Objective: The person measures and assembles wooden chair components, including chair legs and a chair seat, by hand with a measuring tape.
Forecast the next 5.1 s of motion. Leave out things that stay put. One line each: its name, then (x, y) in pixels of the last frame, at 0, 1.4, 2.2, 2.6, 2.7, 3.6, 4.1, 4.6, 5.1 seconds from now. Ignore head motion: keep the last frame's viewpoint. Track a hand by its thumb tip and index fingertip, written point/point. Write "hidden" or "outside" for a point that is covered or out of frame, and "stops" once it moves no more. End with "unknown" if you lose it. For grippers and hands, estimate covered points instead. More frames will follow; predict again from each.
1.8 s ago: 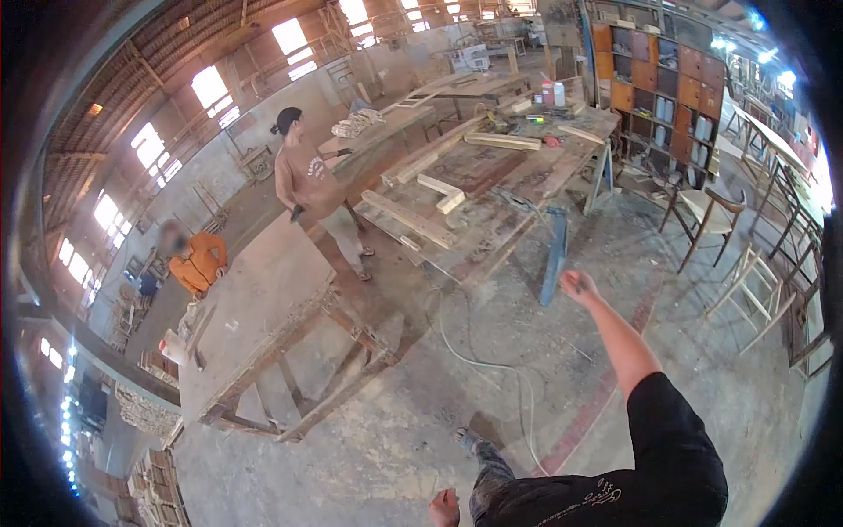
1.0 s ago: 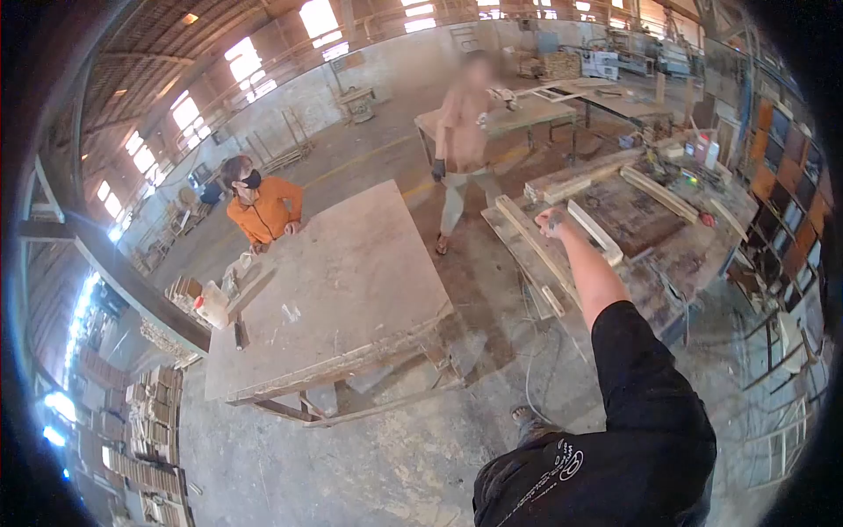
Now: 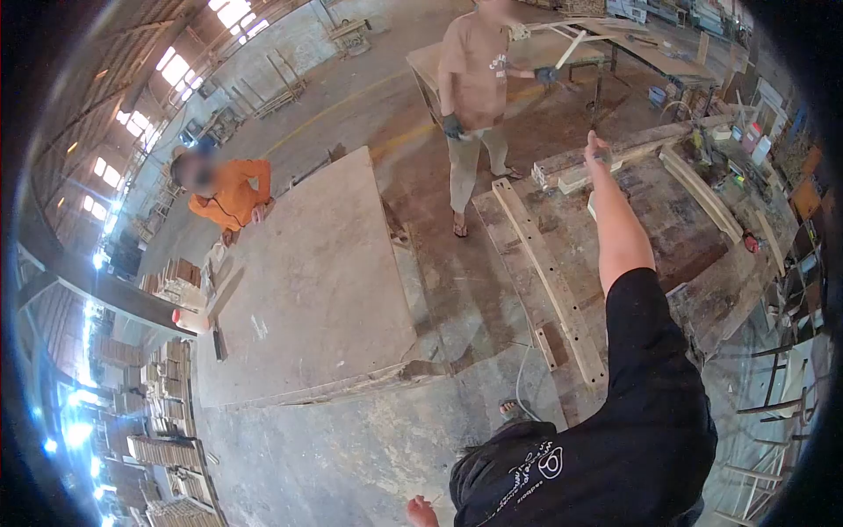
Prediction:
pale wooden dowel: (570, 50) outside outside outside outside outside stops
left hand: (416, 496)/(423, 499) outside outside outside outside outside outside outside outside
right hand: (577, 134)/(576, 141) outside outside outside outside outside outside outside outside

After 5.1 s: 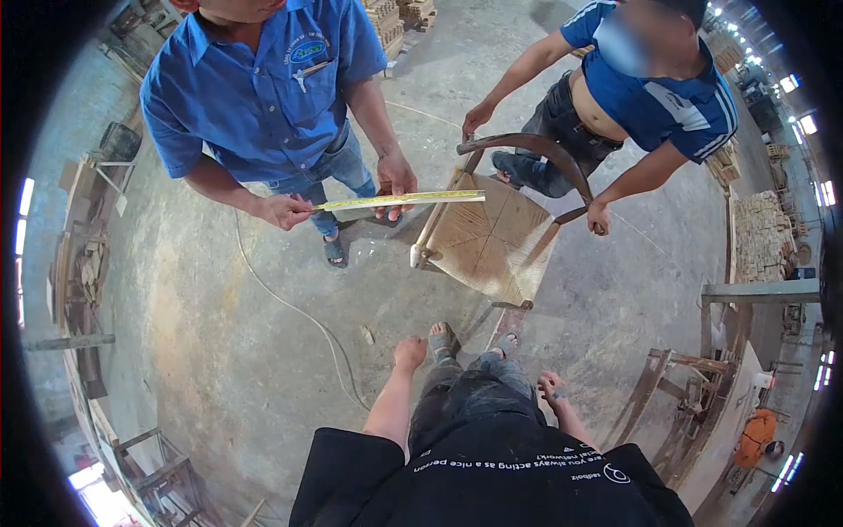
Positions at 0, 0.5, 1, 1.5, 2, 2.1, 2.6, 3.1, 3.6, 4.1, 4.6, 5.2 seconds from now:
left hand: (425, 341)/(419, 344) (416, 345)/(411, 348) (412, 351)/(407, 355) (412, 349)/(407, 353) stops

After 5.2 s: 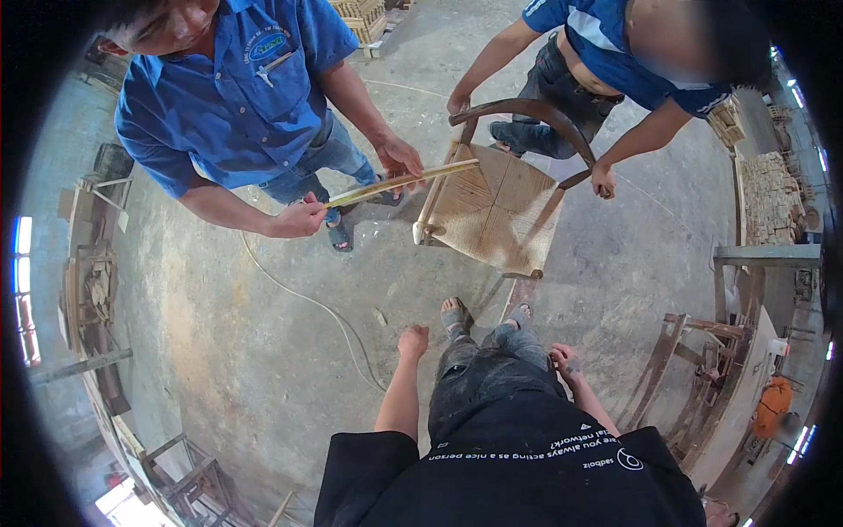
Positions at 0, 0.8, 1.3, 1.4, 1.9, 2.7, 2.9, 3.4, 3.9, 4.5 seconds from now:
tape measure with yellow blade: (311, 211) (311, 211) (311, 211) (311, 211) (311, 211) (311, 211) (311, 211) (311, 211) (339, 222) (344, 219)
left hand: (427, 328)/(422, 332) (427, 328)/(422, 333) (427, 327)/(421, 331) (427, 327)/(421, 330) (428, 327)/(422, 330) (423, 292)/(420, 290) (396, 266)/(394, 264) (367, 237)/(364, 229) (354, 236)/(349, 212) (348, 231)/(337, 216)

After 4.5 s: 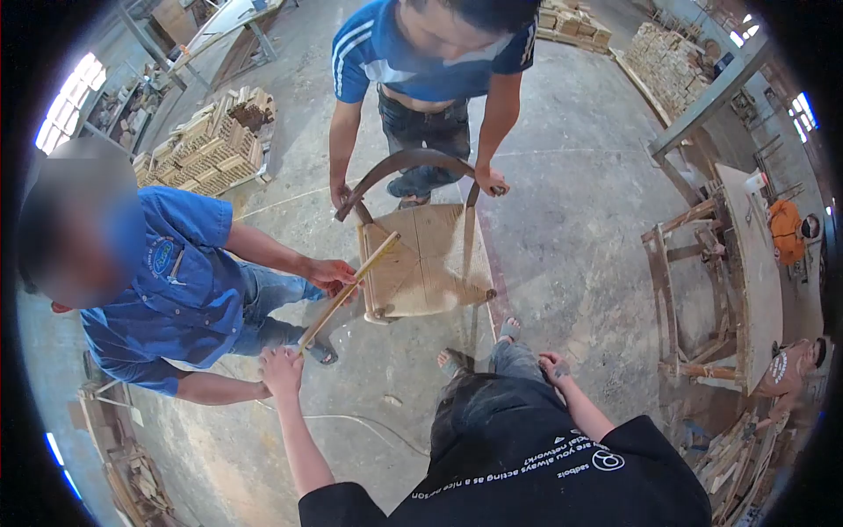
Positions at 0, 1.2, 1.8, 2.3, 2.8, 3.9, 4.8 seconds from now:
tape measure with yellow blade: (281, 362) (406, 343) (522, 357) (613, 333) (670, 273) (686, 167) (673, 126)
left hand: (299, 362)/(285, 355) (412, 345)/(406, 336) (529, 358)/(525, 345) (514, 337)/(507, 335) (548, 379)/(542, 383) (630, 197)/(624, 206) (635, 71)/(635, 75)
right hand: (542, 359)/(540, 355) (504, 343)/(497, 339) (533, 337)/(510, 343) (606, 311)/(601, 322) (663, 258)/(670, 268) (680, 158)/(676, 162) (668, 121)/(667, 127)

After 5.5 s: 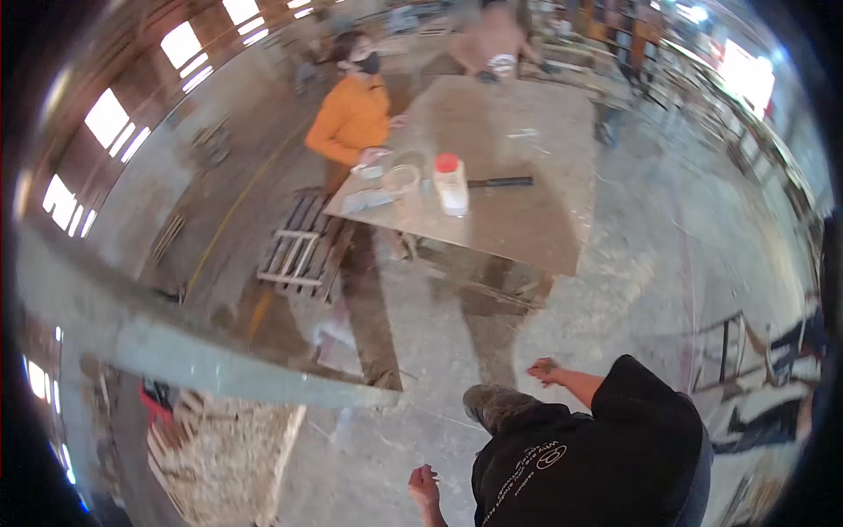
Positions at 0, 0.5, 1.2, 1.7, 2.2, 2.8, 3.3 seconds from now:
left hand: (425, 468)/(430, 469) (379, 324)/(376, 326) (348, 286)/(342, 290) (347, 287)/(346, 291) (289, 290)/(289, 296) (250, 293)/(248, 294) (215, 271)/(216, 273)
right hand: (525, 372)/(528, 373) (526, 366)/(534, 368) (425, 317)/(428, 329) (418, 361)/(419, 373) (404, 319)/(406, 322) (302, 237)/(313, 239) (258, 225)/(266, 233)

